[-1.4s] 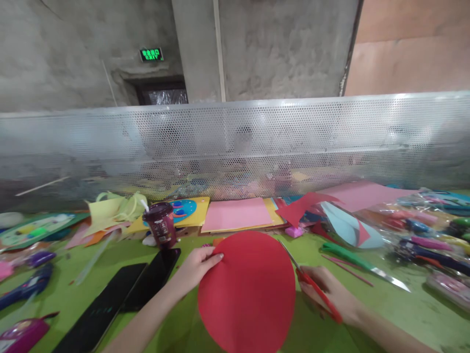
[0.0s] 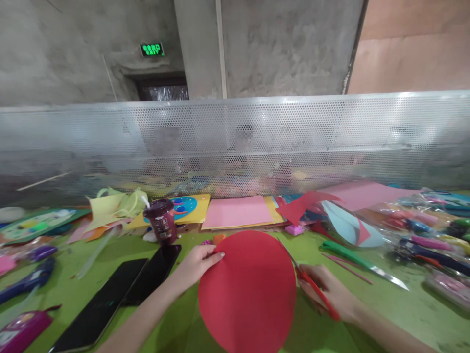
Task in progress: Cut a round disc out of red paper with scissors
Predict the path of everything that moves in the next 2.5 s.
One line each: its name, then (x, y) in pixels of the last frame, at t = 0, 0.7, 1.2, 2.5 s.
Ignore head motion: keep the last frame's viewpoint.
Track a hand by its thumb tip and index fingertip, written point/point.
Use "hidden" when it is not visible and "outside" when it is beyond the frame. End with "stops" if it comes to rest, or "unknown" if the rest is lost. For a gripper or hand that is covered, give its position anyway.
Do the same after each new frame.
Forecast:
red paper disc: (248, 291) (248, 291) hidden (244, 277)
red-handled scissors: (310, 282) (309, 282) (316, 296) (305, 254)
right hand: (292, 277)/(306, 293) (291, 277)/(306, 292) (299, 290)/(308, 295) (293, 251)/(297, 257)

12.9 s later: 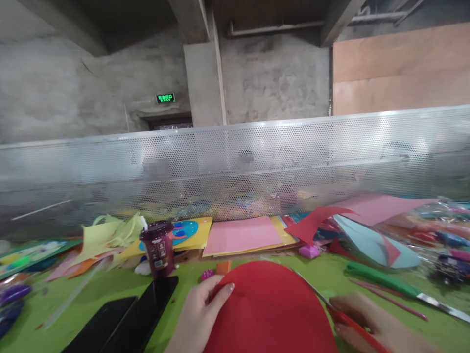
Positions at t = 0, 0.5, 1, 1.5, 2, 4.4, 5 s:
red paper disc: (268, 314) (268, 314) (267, 315) (264, 308) (253, 292) (266, 300) (277, 312)
red-handled scissors: (344, 318) (344, 318) (344, 320) (342, 307) (335, 289) (351, 297) (352, 311)
left hand: (233, 281)/(238, 279) (233, 282)/(238, 279) (232, 281)/(236, 277) (231, 277)/(232, 275) (217, 267)/(216, 264) (233, 279)/(237, 278) (239, 289)/(243, 287)
right hand: (329, 317)/(340, 328) (330, 316)/(346, 333) (329, 314)/(345, 332) (327, 304)/(341, 319) (318, 292)/(326, 301) (327, 289)/(341, 304) (330, 301)/(342, 318)

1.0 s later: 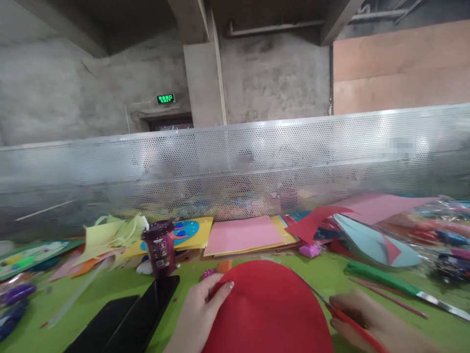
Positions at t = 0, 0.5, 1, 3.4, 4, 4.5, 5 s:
red paper disc: (267, 313) (265, 306) (253, 290) (266, 298) (277, 310) stops
red-handled scissors: (343, 318) (341, 305) (334, 287) (350, 295) (351, 308) stops
left hand: (233, 279)/(237, 276) (231, 276)/(232, 274) (218, 266)/(216, 263) (233, 278)/(237, 277) (239, 287)/(243, 286) (240, 287)/(243, 286) (239, 287)/(241, 289)
right hand: (328, 312)/(344, 329) (326, 302)/(340, 317) (317, 290)/(325, 299) (326, 287)/(340, 302) (329, 299)/(341, 315) (327, 303)/(338, 319) (327, 304)/(338, 317)

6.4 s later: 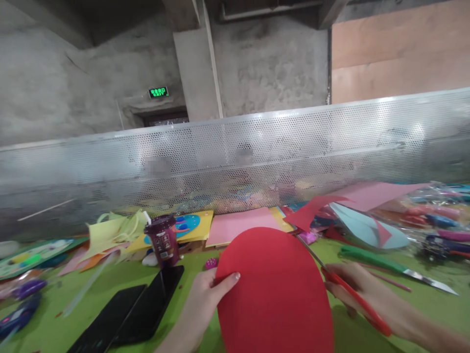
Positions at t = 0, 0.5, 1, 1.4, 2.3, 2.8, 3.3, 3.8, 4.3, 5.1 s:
left hand: (240, 272)/(243, 270) (240, 273)/(243, 269) (241, 273)/(245, 268) (240, 274)/(244, 268) (241, 273)/(245, 268) (241, 274)/(244, 268) (241, 274)/(246, 270) (241, 274)/(244, 269) (240, 272)/(243, 269) (244, 277)/(247, 279)

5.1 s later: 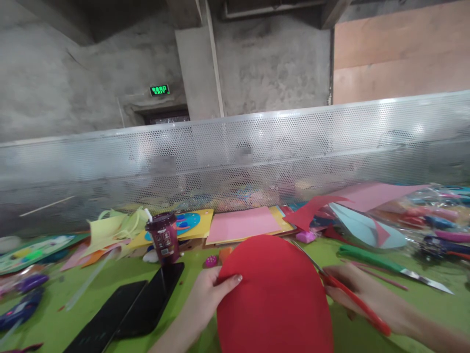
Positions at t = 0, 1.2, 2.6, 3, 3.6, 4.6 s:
red paper disc: (275, 297) (273, 299) (243, 252) (251, 252) (267, 308) (252, 283)
red-handled scissors: (344, 288) (339, 287) (335, 287) (333, 270) (331, 275) (332, 269)
left hand: (244, 274)/(246, 276) (243, 274)/(246, 274) (219, 250)/(220, 247) (224, 254)/(225, 250) (234, 265)/(239, 250) (219, 254)/(221, 252)
right hand: (321, 288)/(329, 298) (320, 287)/(338, 299) (315, 280)/(336, 297) (316, 263)/(328, 299) (309, 276)/(312, 282) (313, 275)/(318, 278)

